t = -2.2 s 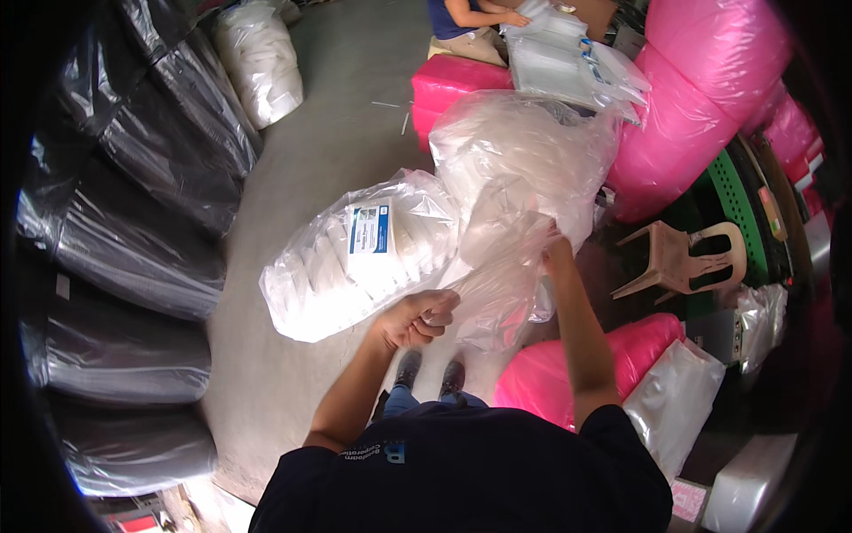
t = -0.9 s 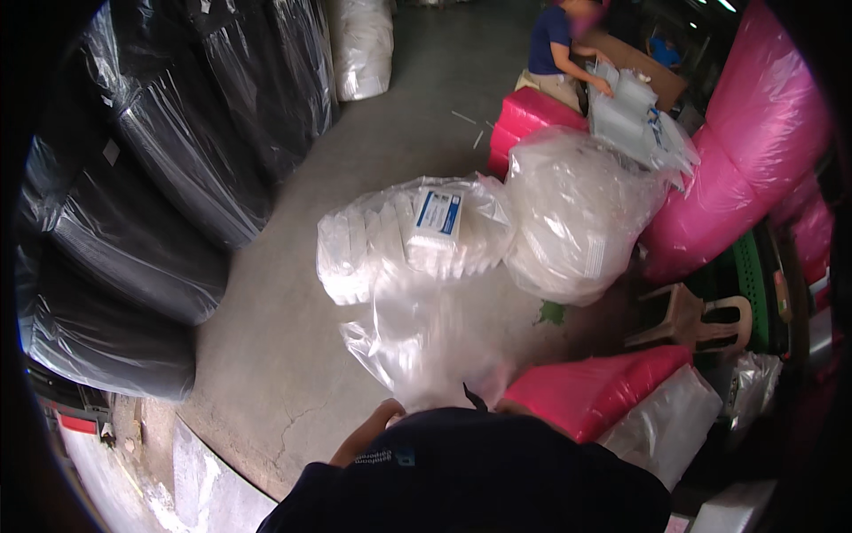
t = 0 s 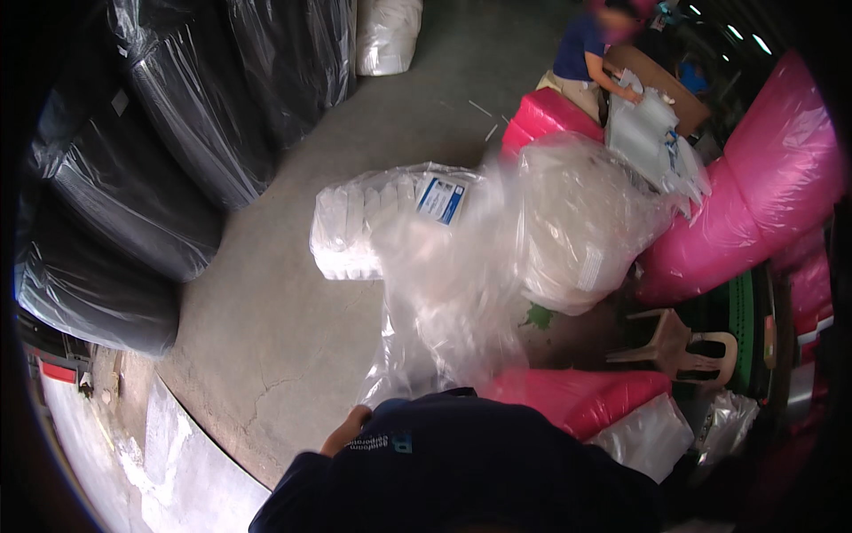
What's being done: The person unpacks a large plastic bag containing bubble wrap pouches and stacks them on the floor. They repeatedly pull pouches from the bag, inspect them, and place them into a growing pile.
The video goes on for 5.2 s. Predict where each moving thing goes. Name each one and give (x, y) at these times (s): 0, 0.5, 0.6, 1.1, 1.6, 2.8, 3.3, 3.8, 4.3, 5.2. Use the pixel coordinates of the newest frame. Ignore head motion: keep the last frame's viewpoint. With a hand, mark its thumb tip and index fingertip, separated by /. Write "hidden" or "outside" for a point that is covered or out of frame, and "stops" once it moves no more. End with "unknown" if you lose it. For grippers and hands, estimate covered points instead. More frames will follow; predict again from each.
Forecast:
large clear plastic bag: (446, 293) (430, 270) (446, 332) (429, 330) (511, 316) (433, 279) (358, 296) (379, 275) (434, 282) (421, 295)
left hand: (374, 380)/(369, 383) (383, 373)/(374, 352) (370, 378)/(364, 367) (447, 266)/(385, 226) (460, 348)/(467, 306) (317, 333)/(314, 333) (203, 287)/(202, 284) (239, 245)/(248, 248) (311, 290)/(316, 272) (317, 296)/(312, 292)
right hand: (501, 374)/(510, 361) (512, 393)/(534, 373) (495, 410)/(515, 386) (450, 254)/(452, 256) (565, 259)/(573, 250) (606, 238)/(606, 221) (518, 367)/(518, 367) (552, 287)/(554, 272) (532, 273)/(538, 265) (527, 282)/(529, 279)

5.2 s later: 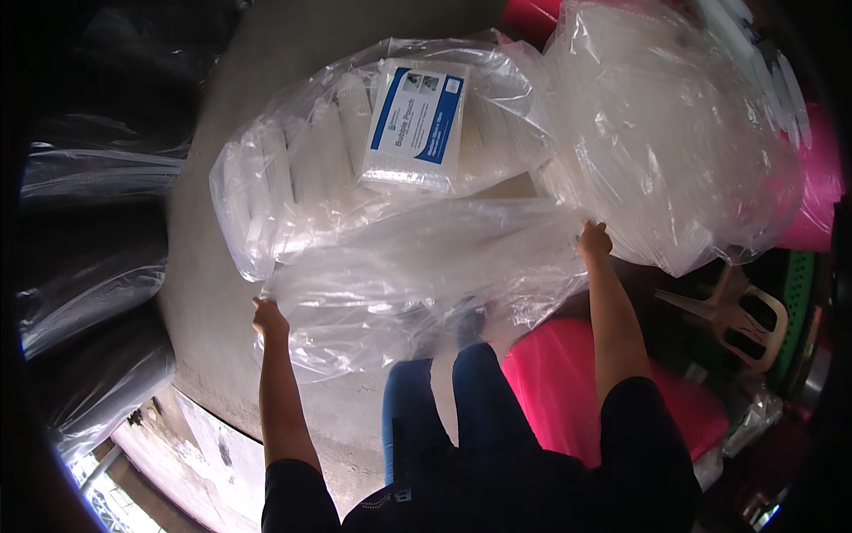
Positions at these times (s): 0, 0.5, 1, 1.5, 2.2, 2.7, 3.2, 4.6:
large clear plastic bag: (419, 280) (417, 250) (390, 265) (333, 288) (364, 272) (359, 276) (372, 271) (374, 284)
clear plastic sack of bubble pouch packs: (373, 147) (373, 147) (373, 147) (373, 147) (373, 147) (373, 147) (373, 147) (344, 195)
bubble pouch pack with blue label: (415, 124) (414, 143) (411, 153) (369, 275) (348, 293) (349, 292) (342, 283) (331, 295)
left hand: (273, 308)/(266, 302) (335, 260)/(319, 244) (340, 255)/(323, 247) (374, 287)/(367, 262) (340, 273)/(334, 278) (354, 289)/(342, 290) (363, 327)/(359, 321) (332, 308)/(313, 299)
right hand: (585, 238)/(588, 229) (450, 114)/(464, 108) (456, 103)/(456, 97) (522, 255)/(486, 201) (384, 267)/(381, 251) (400, 307)/(403, 296) (361, 301)/(374, 298) (320, 219)/(320, 172)

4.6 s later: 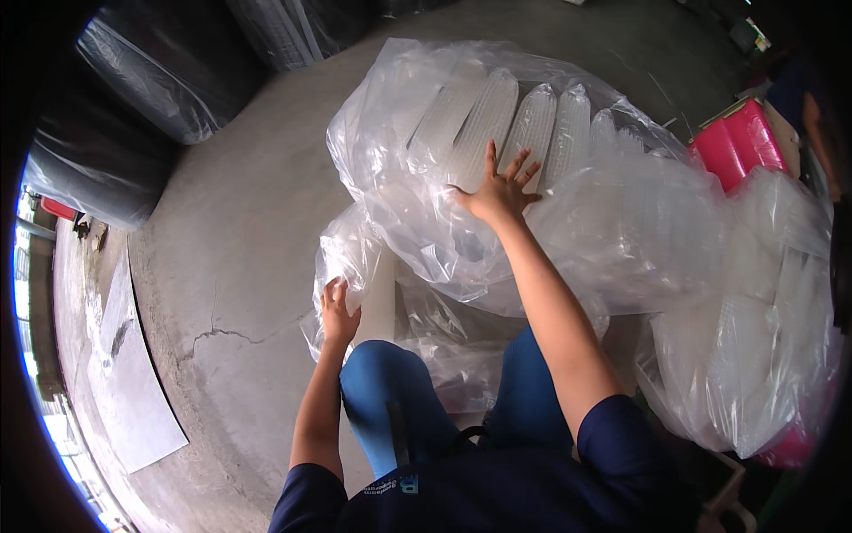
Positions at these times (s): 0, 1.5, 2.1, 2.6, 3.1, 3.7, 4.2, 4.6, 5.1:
large clear plastic bag: (426, 320) (456, 308) (450, 311) (435, 314) (439, 313) (417, 304) (409, 306) (392, 299) (365, 287)
bubble pouch pack with blue label: (373, 293) (407, 290) (380, 297) (341, 279) (341, 279) (341, 279) (337, 294) (330, 274) hidden
bubble pouch pack with blue label: hidden (447, 290) (427, 296) (402, 289) (386, 281) (403, 301) (404, 298) (386, 284) (383, 281)
left hand: (356, 309)/(346, 282) (373, 275)/(362, 258) (368, 343)/(338, 305) (409, 310)/(364, 284) (387, 312)/(354, 270) (371, 298)/(362, 286) (326, 298)/(304, 290) (377, 314)/(350, 289) (313, 302)/(262, 309)
right hand: (451, 191)/(494, 143) (464, 358)/(463, 311) (410, 317)/(440, 272) (447, 351)/(459, 314) (482, 374)/(474, 340) (408, 287)/(443, 269) (408, 301)/(444, 266) (366, 294)/(408, 254) (362, 302)/(361, 272)

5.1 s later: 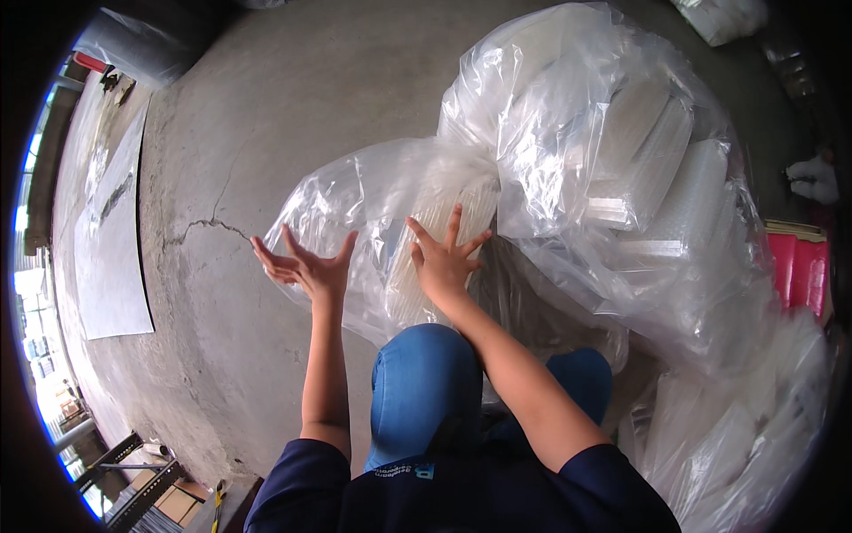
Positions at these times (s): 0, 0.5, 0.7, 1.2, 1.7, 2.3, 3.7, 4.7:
large clear plastic bag: (433, 253) (427, 254) (432, 248) (450, 266) stops
bubble pouch pack with blue label: (439, 240) (383, 253) (404, 242) (442, 232) (459, 275) hidden (493, 248) (483, 255)
bubble pouch pack with blue label: (646, 160) (646, 160) (646, 160) (646, 160) (636, 151) (637, 356) (488, 266) (500, 285)
bubble pouch pack with blue label: hidden hidden hidden hidden (733, 224) (733, 224) (733, 224) (755, 357)
left hand: (349, 240)/(283, 236) (413, 331)/(408, 326) (408, 359)/(406, 359) (420, 273)/(403, 199) (426, 269)/(433, 213) unknown
right hand: (406, 255)/(417, 221) (389, 213)/(407, 182) (392, 200)/(411, 172) (550, 193)/(563, 169) (607, 144)/(663, 134) (683, 464)/(703, 419) (620, 191)/(629, 211) (691, 373)/(715, 345)

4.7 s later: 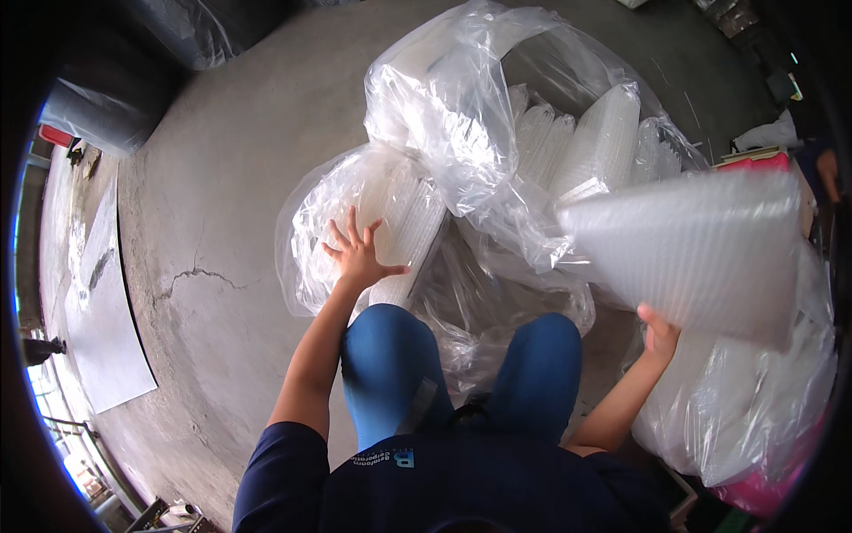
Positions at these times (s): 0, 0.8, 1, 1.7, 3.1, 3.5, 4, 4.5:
bubble pouch pack with blue label: hidden hidden hidden (322, 253) (336, 217) stops
bubble pouch pack with blue label: (379, 220) (306, 256) (306, 256) (306, 256) (401, 231) (366, 254) (351, 286) (296, 326)
bubble pouch pack with blue label: (409, 247) (326, 266) (326, 266) (326, 266) (427, 271) (421, 296) (434, 275) (431, 281)
bubble pouch pack with blue label: (686, 253) (470, 296) (462, 282) (485, 297) (476, 287) (473, 308) (477, 293) (479, 292)
left hand: (405, 275)/(376, 222) (350, 227)/(330, 217) (372, 239)/(322, 205) (384, 256)/(367, 249) (394, 277)/(376, 233) (339, 229)/(377, 208) (387, 204)/(425, 221) (399, 192)/(427, 204)
right hand: (650, 305)/(669, 273) (519, 277)/(498, 273) (489, 266)/(458, 260) (513, 280)/(479, 277) (443, 288)/(433, 260) (439, 285)/(438, 264) (432, 277)/(434, 260) (442, 262)/(449, 248)

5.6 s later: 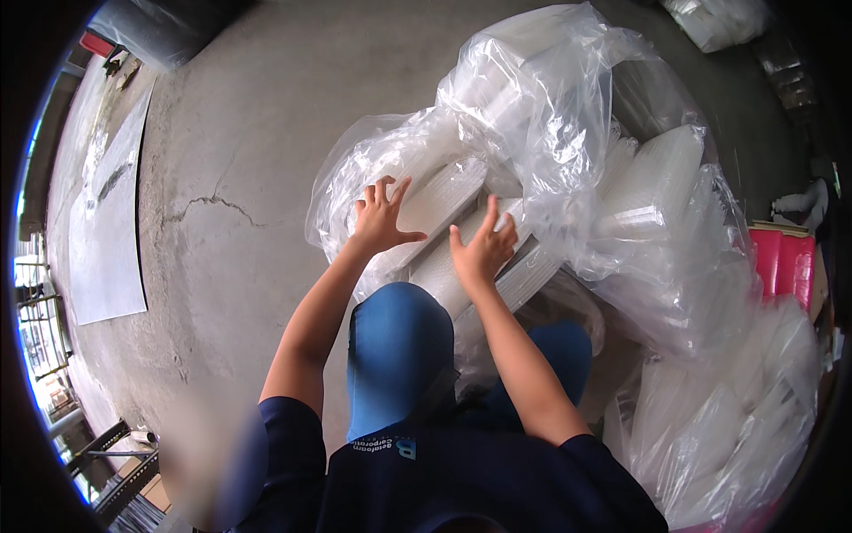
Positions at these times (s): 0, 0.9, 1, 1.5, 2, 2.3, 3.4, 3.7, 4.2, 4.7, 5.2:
bubble pouch pack with blue label: (429, 213) (452, 184) (448, 183) (432, 196) (433, 202) (445, 206) (461, 212) stops
bubble pouch pack with blue label: (466, 260) (485, 305) (504, 298) (483, 239) (478, 232) (478, 232) (470, 230) (466, 229) (465, 230) (464, 231) (478, 228)
bubble pouch pack with blue label: (513, 286) (513, 286) (513, 286) (513, 286) (522, 287) (512, 299) (489, 259) (485, 256) (485, 256) (484, 256) (495, 261)
bubble pouch pack with blue label: (652, 187) (652, 187) (652, 187) (652, 187) (652, 187) (652, 187) (667, 176) (614, 155) (670, 262) (532, 345) (510, 285)
left hand: (426, 235)/(411, 176) (416, 234)/(433, 208) (412, 227)/(433, 207) (446, 241)/(451, 205) (442, 269)/(458, 205) (435, 271)/(450, 206) (458, 276)/(476, 228) (457, 275)/(476, 240) unknown
right hand: (457, 231)/(501, 199) (489, 350)/(487, 330) (498, 342)/(491, 326) (476, 255)/(453, 244) (514, 279)/(568, 270) (524, 300)/(553, 290) (644, 195)/(678, 199) (620, 221)/(653, 204) (710, 301)/(730, 303) (569, 302)/(553, 292) (554, 275)/(574, 250)

